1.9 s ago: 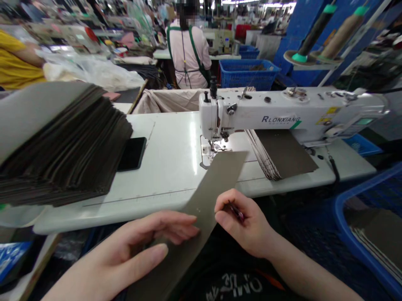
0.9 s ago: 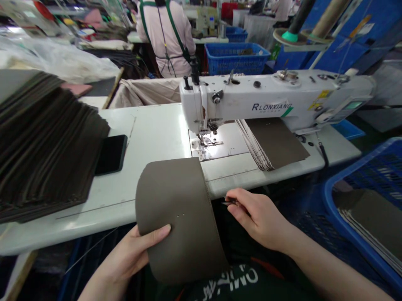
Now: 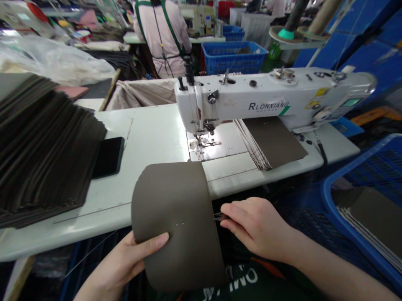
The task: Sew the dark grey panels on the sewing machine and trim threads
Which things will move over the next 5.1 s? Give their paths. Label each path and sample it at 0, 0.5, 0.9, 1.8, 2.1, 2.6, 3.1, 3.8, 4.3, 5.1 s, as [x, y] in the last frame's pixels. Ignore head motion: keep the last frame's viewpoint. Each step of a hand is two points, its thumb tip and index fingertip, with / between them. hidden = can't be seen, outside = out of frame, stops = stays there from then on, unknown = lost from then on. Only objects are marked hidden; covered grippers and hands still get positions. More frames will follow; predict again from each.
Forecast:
dark grey panel with small white marks: [178, 224] [178, 226] [178, 228] [180, 228] [181, 229] [184, 229] [211, 225] [196, 258] [195, 259] [200, 263]
pink thread snips: [221, 217] [220, 219] [223, 222] [223, 225] [234, 209] [227, 219] [221, 206] [213, 216] [215, 215] [213, 224]
left hand: [171, 236]/[173, 225] [172, 238]/[173, 226] [171, 240]/[173, 229] [172, 240]/[175, 229] [172, 240]/[174, 228] [173, 233]/[182, 217] [208, 243]/[211, 206] [199, 228]/[202, 210] [200, 225]/[206, 213] [203, 231]/[209, 218]
right hand: [225, 226]/[224, 219] [224, 227]/[223, 225] [228, 231]/[228, 226] [226, 235]/[225, 230] [234, 217]/[231, 216] [222, 216]/[205, 211] [222, 204]/[211, 202] [211, 222]/[218, 221] [212, 224]/[216, 219] [215, 232]/[216, 225]

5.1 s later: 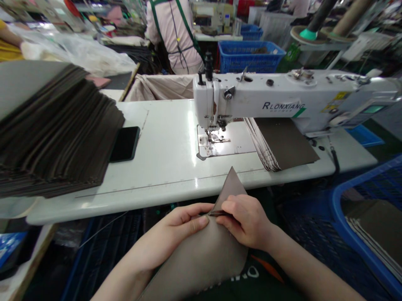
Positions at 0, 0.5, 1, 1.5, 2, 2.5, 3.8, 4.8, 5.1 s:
dark grey panel with small white marks: [204, 247] [206, 248] [208, 249] [212, 249] [212, 243] [210, 241] [218, 215] [222, 211] [224, 200]
pink thread snips: [219, 213] [222, 209] [224, 206] [227, 216] [230, 214] [230, 219] [235, 216] [241, 224] [239, 219]
left hand: [209, 218]/[215, 207] [210, 218]/[217, 204] [211, 218]/[217, 208] [215, 221]/[213, 223] [215, 217]/[213, 222] [214, 216]/[213, 219] [214, 218]/[217, 214] [215, 222]/[218, 216] [213, 222]/[219, 213]
right hand: [220, 221]/[221, 215] [220, 218]/[223, 212] [223, 212]/[227, 216] [219, 220]/[219, 214] [219, 218]/[221, 211] [219, 226]/[220, 221] [222, 216]/[222, 212] [226, 220]/[225, 223] [225, 221]/[227, 225]

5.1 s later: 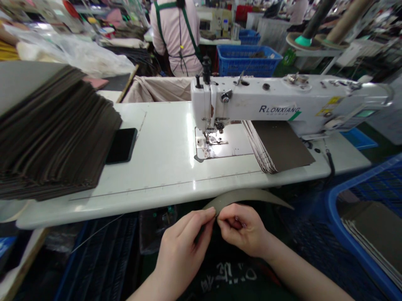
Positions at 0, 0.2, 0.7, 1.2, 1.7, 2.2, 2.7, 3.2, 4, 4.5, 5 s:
dark grey panel with small white marks: [221, 203] [221, 203] [209, 239] [205, 249] [205, 248] [204, 246] [203, 248] [207, 249] [221, 211] [220, 206] [218, 222]
pink thread snips: [236, 222] [238, 222] [235, 210] [221, 213] [221, 213] [232, 210] [226, 214] [238, 216] [240, 220] [240, 221] [243, 216]
left hand: [210, 225]/[216, 216] [210, 224]/[214, 216] [210, 216]/[210, 213] [213, 219]/[215, 217] [215, 219]/[216, 217] [209, 217]/[216, 208] [209, 218]/[215, 213] [210, 218]/[213, 214] [205, 234]/[221, 223] [203, 234]/[218, 221] [209, 225]/[217, 214]
right hand: [222, 224]/[224, 228] [223, 223]/[223, 224] [226, 218]/[228, 210] [224, 221]/[227, 214] [225, 218]/[229, 217] [230, 217]/[233, 214] [226, 222]/[228, 218] [229, 222]/[231, 216] [227, 222]/[229, 226] [226, 221]/[228, 225] [226, 216]/[228, 219]

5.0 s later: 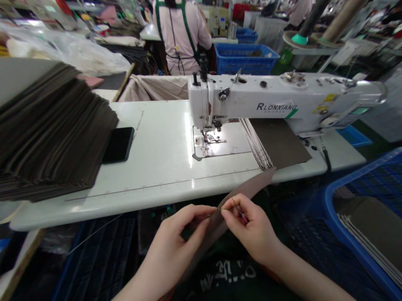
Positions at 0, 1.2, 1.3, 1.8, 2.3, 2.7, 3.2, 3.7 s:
dark grey panel with small white marks: [217, 219] [218, 229] [218, 230] [216, 231] [215, 232] [205, 247] [203, 246] [205, 243]
pink thread snips: [241, 212] [237, 208] [237, 207] [240, 207] [244, 205] [226, 213] [222, 210] [243, 199]
right hand: [225, 213]/[226, 216] [225, 218]/[229, 219] [225, 219]/[230, 219] [226, 214]/[227, 217] [229, 212]/[233, 215] [225, 219]/[230, 212] [224, 217]/[232, 212] [233, 204]/[237, 204]

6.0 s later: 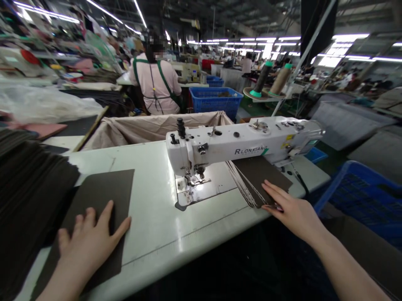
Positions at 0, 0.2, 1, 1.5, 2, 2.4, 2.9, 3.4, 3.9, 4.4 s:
dark grey panel with small white marks: hidden hidden [172, 257] [177, 238] stops
pink thread snips: [275, 207] [275, 206] [199, 215] [201, 201] stops
wide plain dark grey panel: [86, 227] [82, 227] [77, 233] stops
right hand: [268, 204]/[263, 184] [281, 205]/[267, 191] [197, 222]/[189, 216] [204, 202]/[195, 191] stops

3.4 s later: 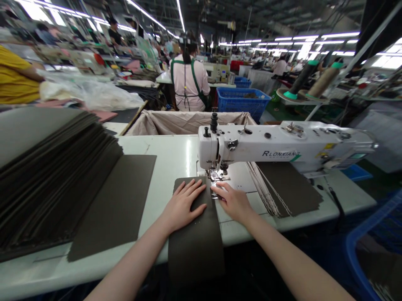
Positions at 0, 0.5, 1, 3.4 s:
pink thread snips: [217, 196] [217, 197] [218, 197] [248, 200]
right hand: [222, 198]/[212, 187] [222, 199]/[213, 187] [221, 198]/[213, 187] [246, 278]/[233, 232]

